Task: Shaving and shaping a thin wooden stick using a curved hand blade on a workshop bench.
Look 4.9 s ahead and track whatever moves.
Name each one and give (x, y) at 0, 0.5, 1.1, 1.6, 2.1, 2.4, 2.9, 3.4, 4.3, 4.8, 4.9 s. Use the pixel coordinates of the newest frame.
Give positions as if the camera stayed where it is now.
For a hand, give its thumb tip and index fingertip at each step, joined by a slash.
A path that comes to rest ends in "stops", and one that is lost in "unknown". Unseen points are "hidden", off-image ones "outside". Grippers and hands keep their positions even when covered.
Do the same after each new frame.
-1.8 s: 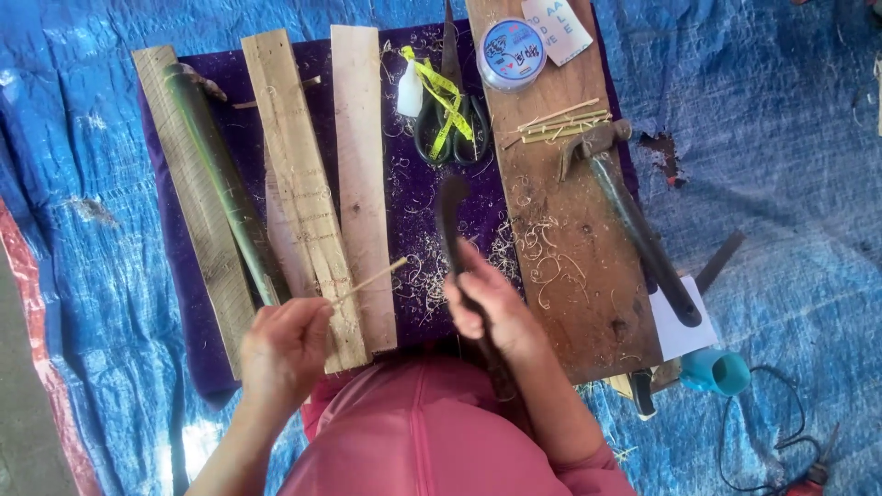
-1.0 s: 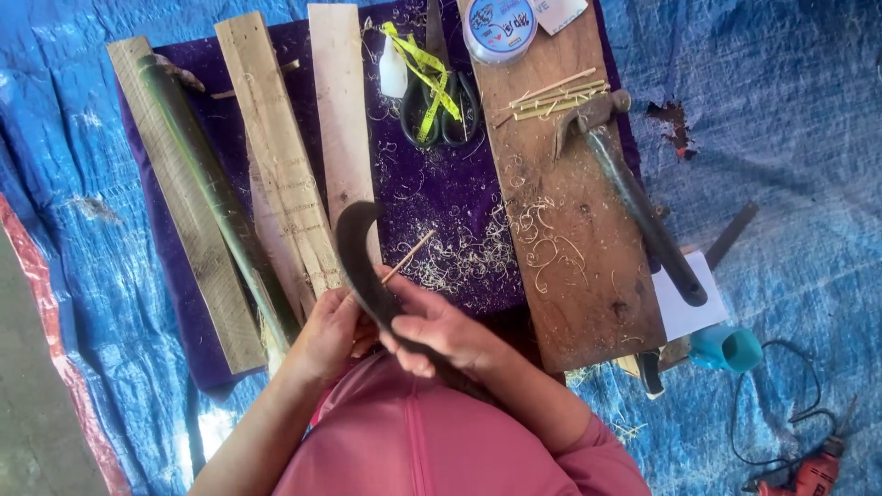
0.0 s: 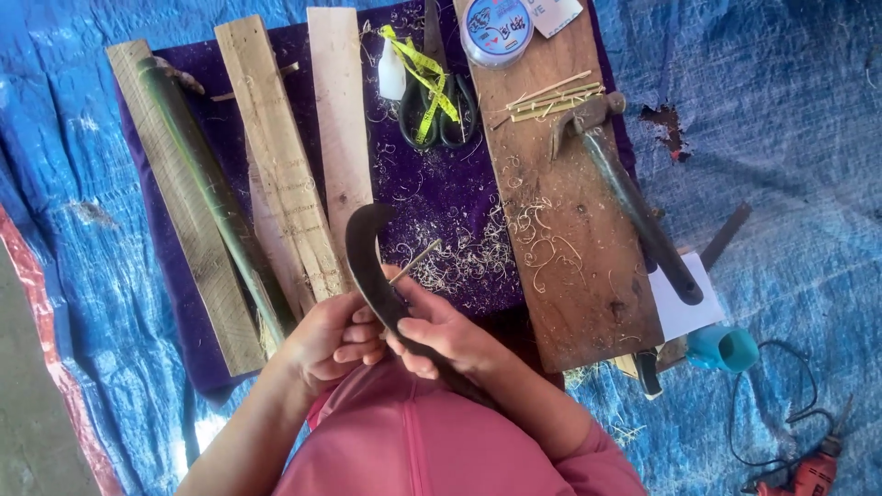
curved dark hand blade: (380, 298) (382, 296) (376, 297) (381, 296) (465, 268) (439, 278) (457, 266) (431, 268) (442, 264) (406, 286) (391, 292)
thin bamboo stick: (404, 271) (404, 267) (402, 265) (401, 262) (356, 275) (411, 266) (424, 259) (403, 255) (393, 261) (416, 247) (411, 260)
left hand: (373, 287)/(353, 317) (374, 286)/(377, 323) (375, 292)/(381, 319) (364, 296)/(377, 293) (358, 285)/(372, 276) (413, 265)/(419, 261) (387, 279)/(397, 271) (369, 268)/(379, 269) (362, 279)/(370, 273) (370, 278)/(389, 286) (376, 275)/(388, 303)
right hand: (398, 326)/(378, 265) (396, 323)/(376, 264) (390, 326)/(369, 262) (395, 325)/(381, 255) (473, 279)/(445, 240) (451, 300)/(424, 253) (468, 287)/(458, 227) (440, 286)/(425, 241) (445, 283)/(431, 237) (415, 318)/(406, 246) (402, 328)/(388, 254)

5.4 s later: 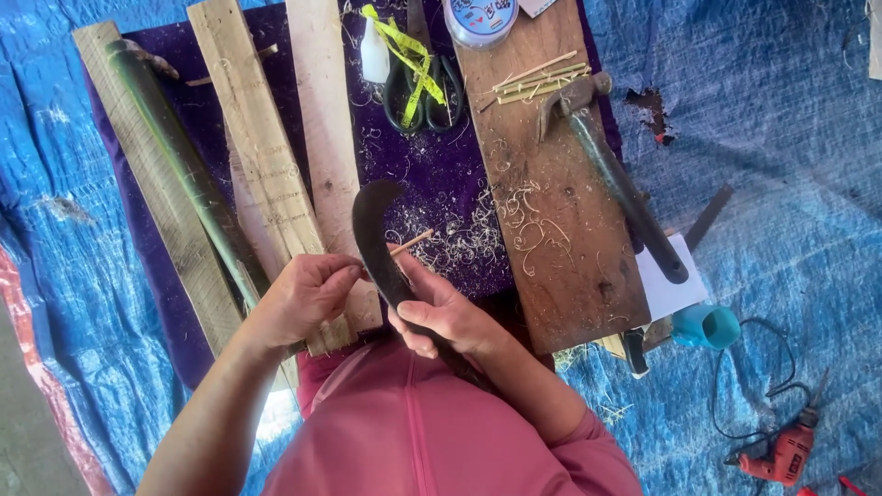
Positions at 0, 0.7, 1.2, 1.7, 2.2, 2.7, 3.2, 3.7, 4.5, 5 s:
curved dark hand blade: (386, 276) (461, 247) (455, 251) (407, 270) (465, 247) (412, 266) (411, 271) (401, 279) (405, 282) (439, 277)
thin bamboo stick: (398, 249) (375, 251) (384, 253) (416, 252) (387, 255) (394, 262) (384, 261) (414, 251) (415, 255) (406, 276)
left hand: (356, 271)/(374, 285) (336, 277)/(356, 286) (347, 281)/(364, 280) (372, 277)/(392, 285) (344, 284)/(370, 290) (368, 281)/(386, 281) (361, 279)/(373, 272) (375, 276)/(387, 271) (374, 285)/(390, 276) (371, 287)/(392, 280)
right hand: (398, 309)/(381, 245) (461, 262)/(454, 210) (457, 275)/(449, 220) (416, 300)/(397, 253) (466, 266)/(453, 219) (418, 293)/(399, 248) (418, 298)/(403, 236) (413, 307)/(399, 238) (422, 317)/(403, 245) (444, 304)/(427, 236)

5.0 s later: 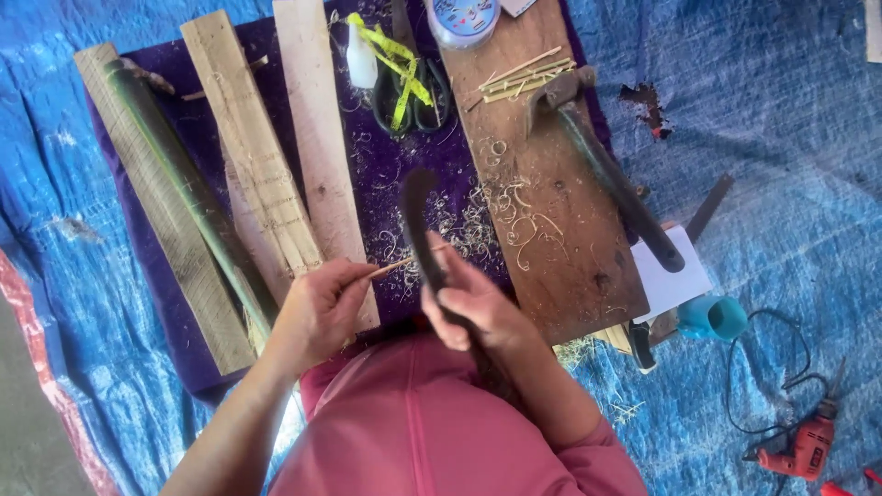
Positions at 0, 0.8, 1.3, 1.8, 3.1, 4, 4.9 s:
curved dark hand blade: (430, 267) (409, 284) (441, 266) (547, 249) (671, 277) (340, 292) (305, 309)
thin bamboo stick: (394, 266) (426, 243) (404, 256) (424, 219) (479, 57) stops
wider flat bamboo stick: hidden hidden hidden hidden (474, 152) (364, 240) (351, 271)
left hand: (362, 280)/(384, 272) (400, 262)/(397, 308) (384, 263)/(390, 294) (398, 231)/(404, 259) (473, 158)/(475, 168) (328, 260)/(341, 280) (312, 297)/(316, 326)
right hand: (436, 294)/(418, 227) (420, 319)/(417, 239) (450, 297)/(444, 224) (544, 273)/(539, 226) (673, 270)/(678, 226) (359, 307)/(351, 248) (329, 336)/(316, 264)

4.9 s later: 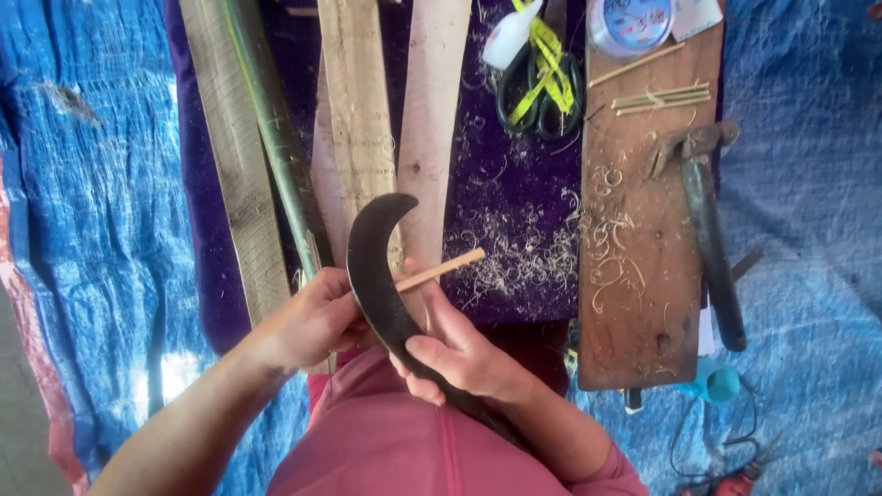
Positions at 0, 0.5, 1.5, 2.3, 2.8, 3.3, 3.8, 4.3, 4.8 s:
curved dark hand blade: (383, 309) (434, 311) (478, 300) (502, 288) (421, 317) (415, 319) (402, 317) (420, 322) (475, 308)
wider flat bamboo stick: (430, 273) (384, 300) (396, 296) (385, 320) (429, 278) (433, 284) (438, 293) (437, 286) (413, 288)
left hand: (381, 290)/(381, 324) (355, 310)/(395, 305) (352, 324)/(386, 307) (333, 367)/(364, 333) (380, 322)/(402, 304) (387, 313)/(412, 327) (382, 316)/(410, 324) (385, 311)/(415, 324) (386, 292)/(400, 327)
right hand: (407, 347)/(402, 259) (444, 343)/(440, 260) (488, 326)/(480, 253) (504, 304)/(496, 241) (440, 353)/(433, 263) (437, 359)/(414, 276) (422, 358)/(409, 290) (438, 362)/(420, 280) (482, 334)/(478, 267)

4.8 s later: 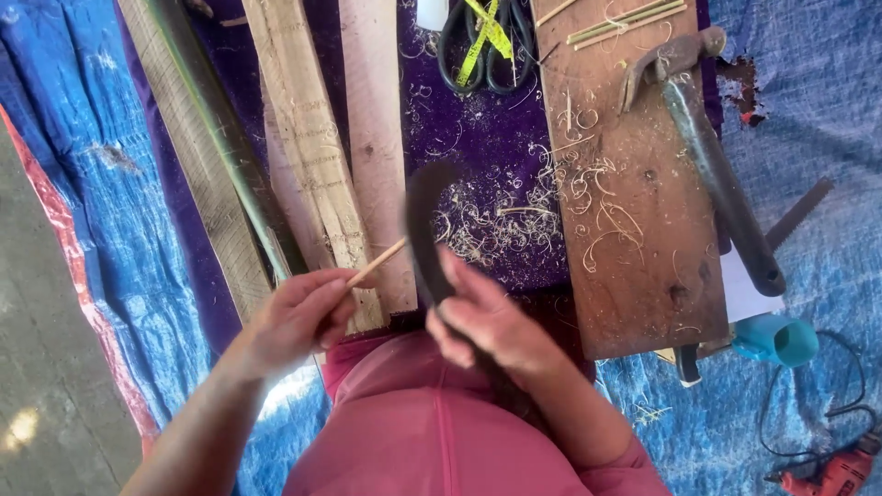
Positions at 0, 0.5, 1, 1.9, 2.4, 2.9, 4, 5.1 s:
curved dark hand blade: (434, 280) (518, 251) (419, 280) (484, 267) (491, 266) (415, 296) (411, 290) (419, 297)
wider flat bamboo stick: (371, 267) (383, 264) (445, 247) (411, 266) (408, 276) (442, 260) (439, 261) (433, 255)
left hand: (343, 275)/(361, 308) (337, 295)/(377, 281) (390, 268)/(407, 284) (364, 286)/(396, 273) (361, 293)/(400, 288) (409, 275)/(418, 306) (398, 280)/(414, 295) (375, 281)/(406, 278)
right hand: (446, 305)/(431, 237) (517, 264)/(507, 206) (427, 324)/(428, 233) (484, 298)/(485, 225) (490, 286)/(476, 254) (433, 335)/(430, 248) (427, 325)/(413, 249) (436, 336)/(438, 244)

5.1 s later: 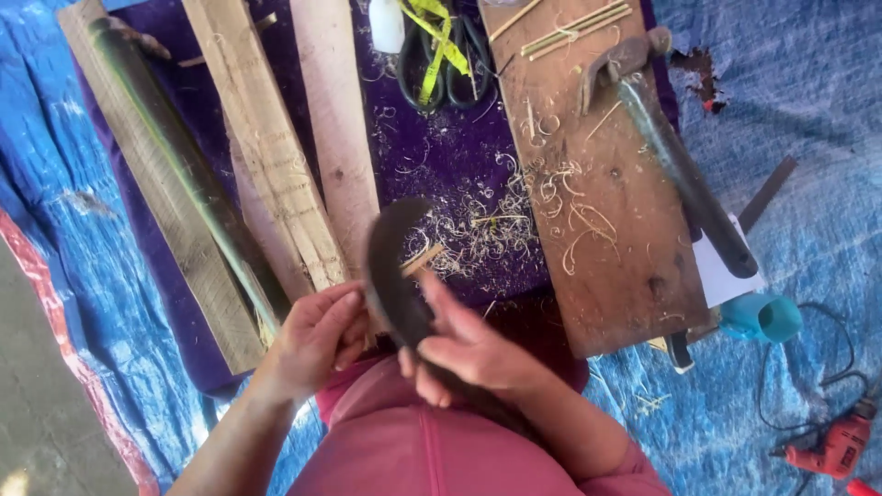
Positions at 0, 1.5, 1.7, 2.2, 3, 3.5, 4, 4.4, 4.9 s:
curved dark hand blade: (400, 310) (372, 306) (426, 260) (408, 290) (392, 309) (479, 263) (484, 259) (476, 268) (450, 263)
wider flat bamboo stick: (411, 266) (386, 259) (363, 281) (423, 263) (404, 262) (373, 292) (376, 293) (404, 245) (363, 228)
left hand: (354, 298)/(386, 292) (359, 286)/(378, 264) (332, 302)/(354, 289) (384, 284)/(412, 281) (362, 302)/(395, 296) (336, 321)/(367, 297) (341, 311)/(373, 305) (386, 272)/(400, 265) (388, 227)/(386, 222)
right hand: (421, 347)/(414, 255) (393, 335)/(376, 248) (440, 293)/(421, 234) (421, 321)/(403, 252) (404, 349)/(387, 277) (482, 276)/(478, 216) (484, 274)/(478, 214) (497, 284)/(442, 227) (466, 282)/(417, 223)

